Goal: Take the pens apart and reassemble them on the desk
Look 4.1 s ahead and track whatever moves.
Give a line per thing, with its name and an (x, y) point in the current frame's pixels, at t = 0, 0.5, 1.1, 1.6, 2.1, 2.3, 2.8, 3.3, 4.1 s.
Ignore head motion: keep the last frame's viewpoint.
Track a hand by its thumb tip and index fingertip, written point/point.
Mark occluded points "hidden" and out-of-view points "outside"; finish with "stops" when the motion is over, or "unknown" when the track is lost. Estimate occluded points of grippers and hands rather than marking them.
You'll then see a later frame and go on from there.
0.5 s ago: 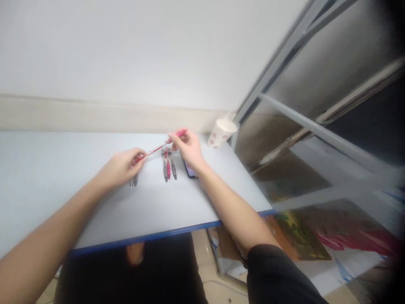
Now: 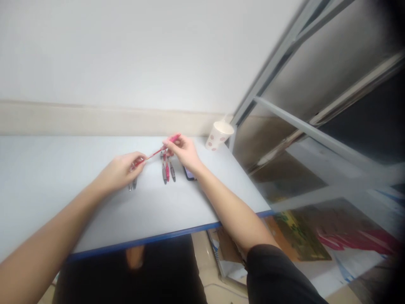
red pen: (156, 152) (153, 157) (149, 155) (147, 155) (146, 157) (146, 158) (146, 159) (146, 159) (149, 163)
left hand: (146, 163)/(146, 162) (143, 159)/(138, 172) (144, 160)/(145, 158) (144, 158)/(139, 155) (145, 159)/(139, 158) (146, 159)/(140, 158) (148, 160)/(140, 159) (147, 160)/(141, 155) (147, 165)/(145, 167)
right hand: (162, 140)/(168, 144) (152, 158)/(156, 154) (150, 153)/(152, 153) (147, 155)/(151, 153) (146, 161)/(153, 159) (149, 155)/(155, 165) (147, 161)/(153, 160) (148, 163)/(155, 161) (151, 157)/(159, 167)

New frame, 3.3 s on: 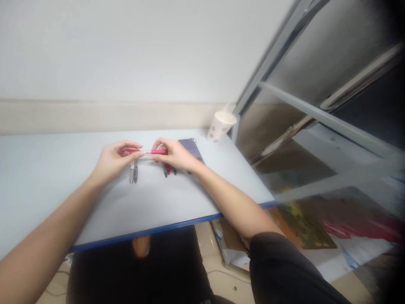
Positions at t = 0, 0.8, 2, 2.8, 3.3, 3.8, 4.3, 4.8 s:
red pen: (146, 153) (149, 157) (156, 170) (162, 163) (160, 163) (161, 165) (163, 158) (166, 156)
left hand: (147, 154)/(141, 150) (147, 159)/(145, 162) (153, 162)/(157, 162) (145, 158)/(140, 163) (146, 160)/(143, 164) (146, 160)/(142, 165) (148, 162)/(135, 156) (145, 164)/(136, 164)
right hand: (148, 157)/(155, 155) (151, 151)/(159, 161) (149, 151)/(148, 146) (155, 142)/(159, 140) (155, 141)/(157, 141) (153, 143)/(156, 142) (159, 136)/(162, 134) (162, 132)/(167, 134)

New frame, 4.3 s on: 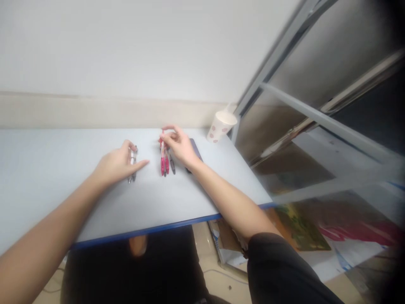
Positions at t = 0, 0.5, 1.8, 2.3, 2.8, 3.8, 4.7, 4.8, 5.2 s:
red pen: (163, 156) (164, 155) (156, 165) (162, 163) (166, 163) stops
black pen: (135, 163) (134, 163) (121, 161) (125, 152) (127, 155) (132, 159) (132, 155) (133, 153) (131, 139)
left hand: (147, 160)/(134, 154) (144, 162)/(134, 162) (138, 160)/(135, 163) (142, 155)/(139, 155) (144, 154)/(140, 153) (146, 155)/(144, 158) (147, 157)/(141, 157) (147, 154)/(140, 150) (137, 142)/(123, 132)
right hand: (158, 134)/(161, 132) (161, 130)/(166, 132) (159, 146)/(158, 149) (161, 143)/(160, 145) (161, 150)/(162, 147) (156, 157)/(157, 145) (163, 150)/(167, 142) (163, 148)/(168, 141) (138, 157)/(150, 168)

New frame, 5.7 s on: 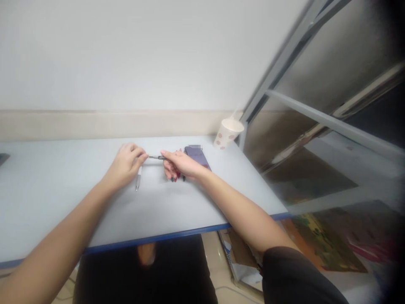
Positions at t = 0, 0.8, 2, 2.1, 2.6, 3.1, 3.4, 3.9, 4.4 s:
black pen: (152, 157) (155, 161) (155, 164) (155, 163) (160, 158) (161, 156) (161, 156) (160, 156) (157, 158)
left hand: (146, 154)/(145, 160) (150, 158)/(141, 171) (151, 158)/(140, 173) (151, 158)/(140, 173) (156, 164)/(147, 172) (156, 165)/(155, 165) (155, 165)/(154, 165) (155, 162)/(154, 163) (153, 160)/(155, 165)
right hand: (158, 150)/(170, 168) (161, 164)/(162, 163) (162, 164)/(164, 169) (164, 164)/(163, 163) (177, 151)/(168, 151) (181, 145)/(172, 144) (182, 144)/(173, 142) (177, 148)/(169, 148) (169, 154)/(161, 156)

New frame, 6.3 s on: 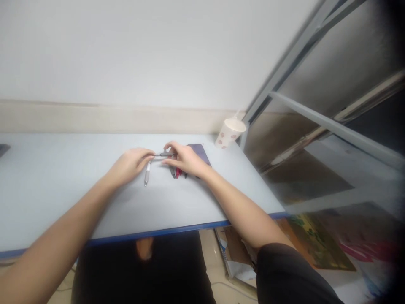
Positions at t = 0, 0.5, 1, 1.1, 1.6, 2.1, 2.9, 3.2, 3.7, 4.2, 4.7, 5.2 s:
black pen: (159, 155) (160, 155) (161, 158) (160, 158) (160, 158) (163, 153) (168, 166) (170, 165) (171, 163) (170, 162) (166, 163) (163, 161)
left hand: (153, 156)/(155, 158) (154, 157)/(155, 162) (156, 158)/(158, 160) (156, 159)/(158, 162) (156, 162)/(158, 164) (151, 150)/(151, 147) (156, 149)/(151, 144) (154, 152)/(153, 151) (156, 158)/(155, 161) (157, 162)/(156, 166) stops
right hand: (161, 159)/(166, 157) (166, 150)/(170, 158) (164, 159)/(167, 157) (164, 160)/(168, 161) (163, 162)/(165, 163) (165, 153)/(169, 161) (162, 162)/(159, 149) (167, 157)/(167, 146) (166, 154)/(167, 144) (166, 152)/(167, 144) (163, 154)/(164, 145) (162, 153)/(161, 143)

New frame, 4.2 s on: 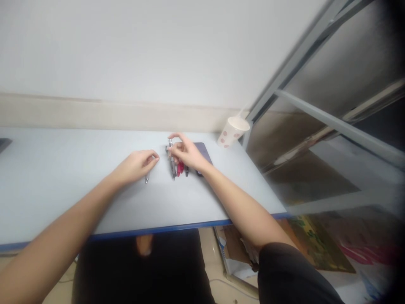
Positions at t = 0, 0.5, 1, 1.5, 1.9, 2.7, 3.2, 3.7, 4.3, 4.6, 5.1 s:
black pen: (172, 160) (166, 160) (162, 158) (168, 165) stops
white pen: (149, 171) (149, 171) (149, 171) (149, 171) (145, 165) (144, 143) (157, 145) (158, 151) (155, 150) (155, 150) (159, 147)
left hand: (158, 160)/(157, 163) (156, 159)/(156, 162) (157, 159)/(157, 162) (157, 159)/(156, 162) (149, 163)/(151, 151) (150, 146)/(134, 131) (151, 143)/(149, 146) (151, 149)/(151, 157) (151, 146)/(152, 152) (151, 146)/(152, 152) (154, 150)/(154, 156)
right hand: (168, 149)/(169, 141) (165, 151)/(165, 142) (164, 150)/(163, 140) (164, 155)/(165, 150) (169, 152)/(168, 149) (155, 159)/(163, 161) (167, 137)/(178, 161) (165, 155)/(169, 160) (167, 152)/(166, 151) (167, 152)/(169, 155) (173, 145)/(178, 142)

